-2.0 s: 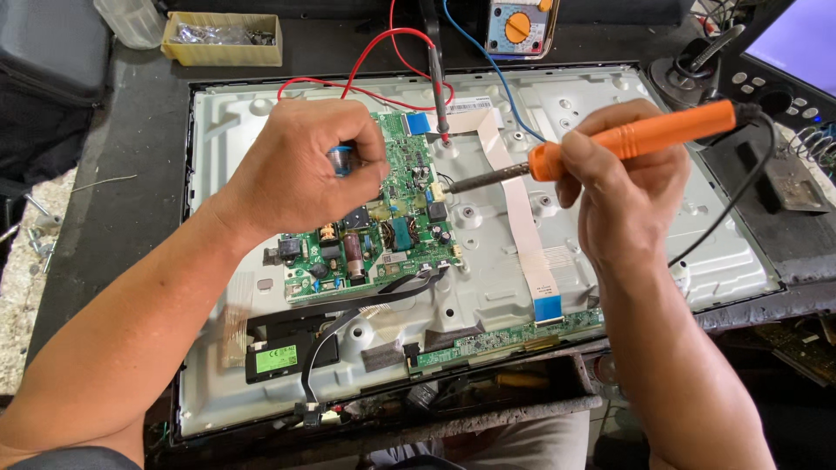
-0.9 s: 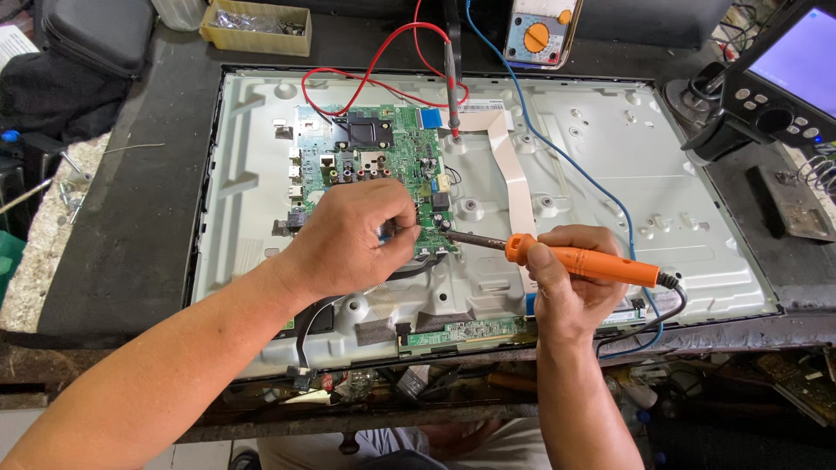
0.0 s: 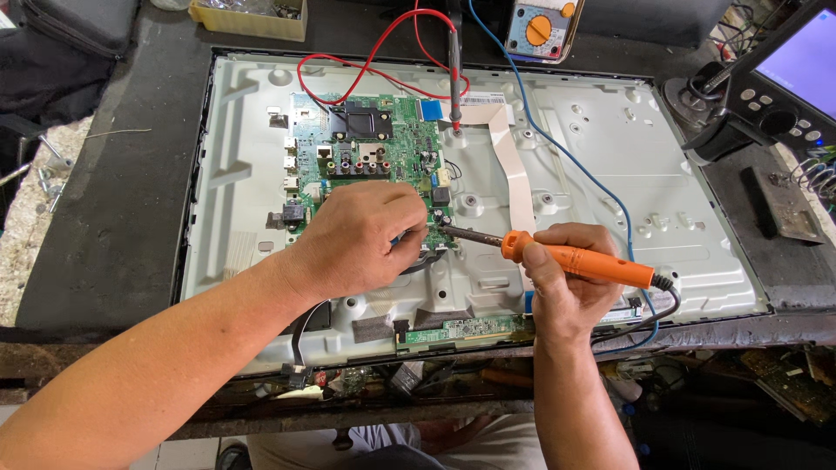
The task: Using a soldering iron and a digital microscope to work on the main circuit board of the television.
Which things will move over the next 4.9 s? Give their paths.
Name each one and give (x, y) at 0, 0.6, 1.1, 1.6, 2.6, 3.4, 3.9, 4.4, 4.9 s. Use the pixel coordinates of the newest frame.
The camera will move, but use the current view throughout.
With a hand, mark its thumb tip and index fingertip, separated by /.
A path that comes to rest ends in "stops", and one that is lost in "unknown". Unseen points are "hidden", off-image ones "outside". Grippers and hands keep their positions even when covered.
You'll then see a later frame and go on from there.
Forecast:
orange soldering iron: (554, 256) (553, 257) (552, 258) (552, 259) (580, 259) (529, 265) (526, 265) (525, 267) (551, 254)
small blue spool of solder wire: (397, 239) (384, 223) (380, 221) stops
left hand: (423, 221)/(405, 239) (410, 203)/(395, 227) (409, 203)/(392, 225) (409, 203)/(392, 225) (404, 200)/(388, 220) (390, 206)/(386, 213) (392, 207)/(385, 214) (392, 207)/(387, 215) (404, 198)/(386, 220)
right hand: (540, 242)/(556, 236) (532, 241)/(546, 232) (531, 243)/(545, 234) (532, 244)/(544, 236) (563, 270)/(587, 250) (513, 273)/(501, 265) (509, 270)/(500, 266) (500, 274)/(495, 269) (513, 258)/(526, 238)

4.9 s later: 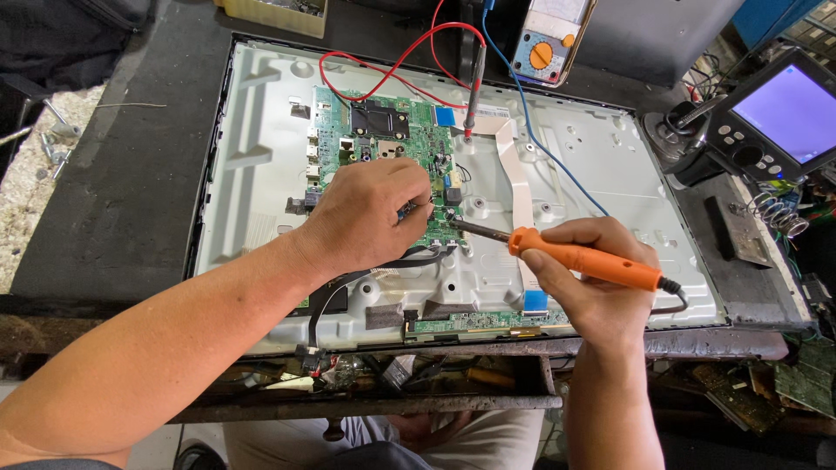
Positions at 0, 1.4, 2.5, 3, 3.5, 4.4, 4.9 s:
small blue spool of solder wire: (406, 210) (412, 231) hidden hidden (412, 214) stops
left hand: (430, 193)/(413, 212) (433, 213)/(417, 230) (439, 218)/(427, 229) (438, 218)/(428, 230) (430, 200)/(421, 216) stops

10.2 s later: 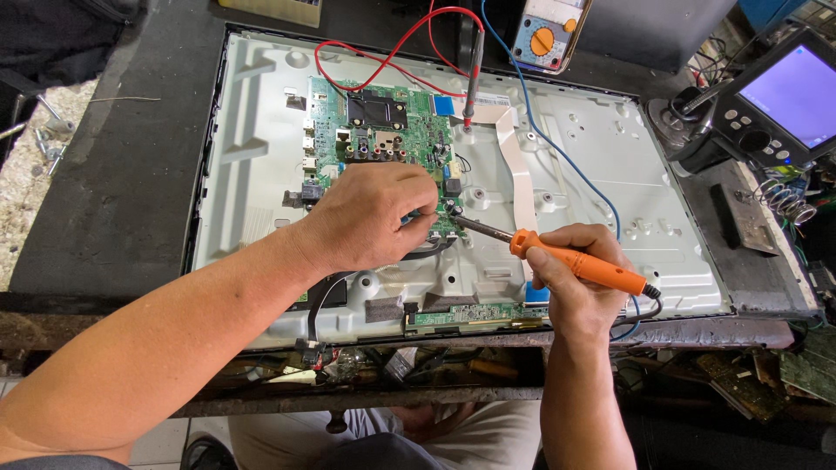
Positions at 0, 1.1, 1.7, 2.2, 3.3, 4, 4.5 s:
orange soldering iron: (554, 257) (556, 256) (574, 245) (564, 254) (562, 250) (556, 250) (554, 250)
left hand: (432, 205)/(412, 220) (431, 205)/(414, 221) (434, 200)/(408, 218) (434, 205)/(405, 223) (434, 226)/(422, 240) stops
right hand: (534, 251)/(548, 238) (533, 250)/(548, 238) (562, 249)/(580, 236) (558, 245)/(565, 241) (547, 239)/(559, 237) (537, 242)/(550, 234) (535, 243)/(550, 236)

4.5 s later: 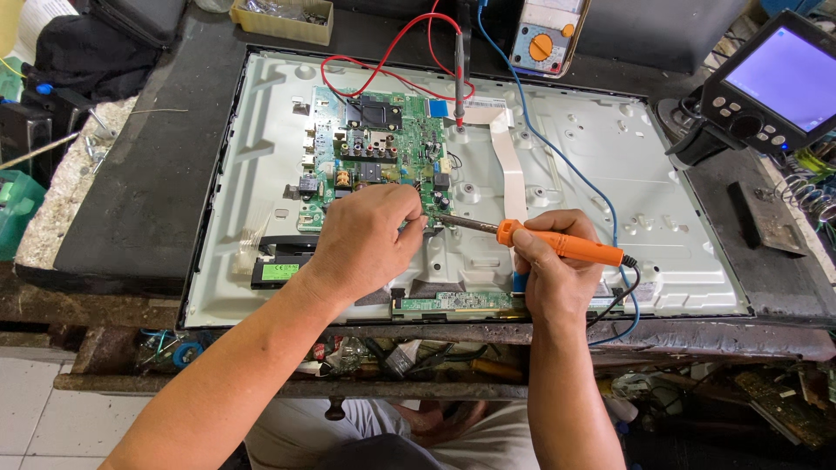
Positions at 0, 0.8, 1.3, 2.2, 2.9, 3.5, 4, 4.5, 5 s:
orange soldering iron: (537, 239) (538, 240) (536, 240) (536, 241) (549, 247) (541, 247) (533, 246) (537, 247) (528, 390)
small blue spool of solder wire: hidden hidden hidden (407, 339) (405, 331) (403, 335) (404, 336) (403, 335) (325, 298)
left hand: (415, 208)/(403, 230) (417, 210)/(405, 227) (416, 211)/(405, 230) (446, 325)/(424, 338) (439, 322)/(419, 333) (434, 323)/(415, 330) (435, 323)/(414, 331) (435, 322)/(419, 330) (378, 295)/(361, 301)
right hand: (517, 232)/(533, 226) (519, 230)/(534, 223) (517, 232)/(532, 222) (522, 235)/(535, 234) (534, 242)/(547, 241) (527, 242)/(542, 241) (520, 240)/(534, 238) (525, 244)/(541, 244) (503, 393)/(501, 386)

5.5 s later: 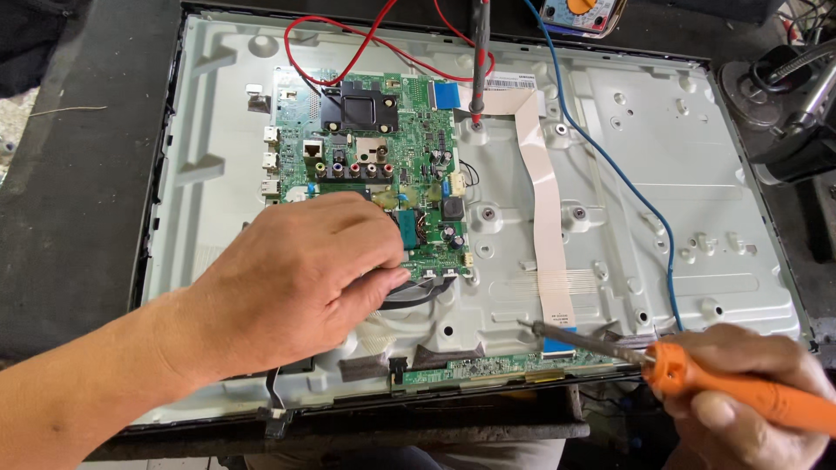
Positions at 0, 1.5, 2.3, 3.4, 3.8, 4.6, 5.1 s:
orange soldering iron: (705, 381) (592, 253) (586, 251) outside outside hidden hidden
digital microscope with screen: (799, 111) (799, 111) (799, 111) (799, 111) (799, 111) outside outside
left hand: (399, 264)/(375, 273) (412, 259)/(400, 267) (394, 230)/(386, 235) (395, 280)/(420, 282) (548, 333)/(563, 309) outside/(786, 129) outside
right hand: (679, 403)/(676, 349) (581, 253)/(581, 233) (576, 253)/(577, 234) outside outside outside outside

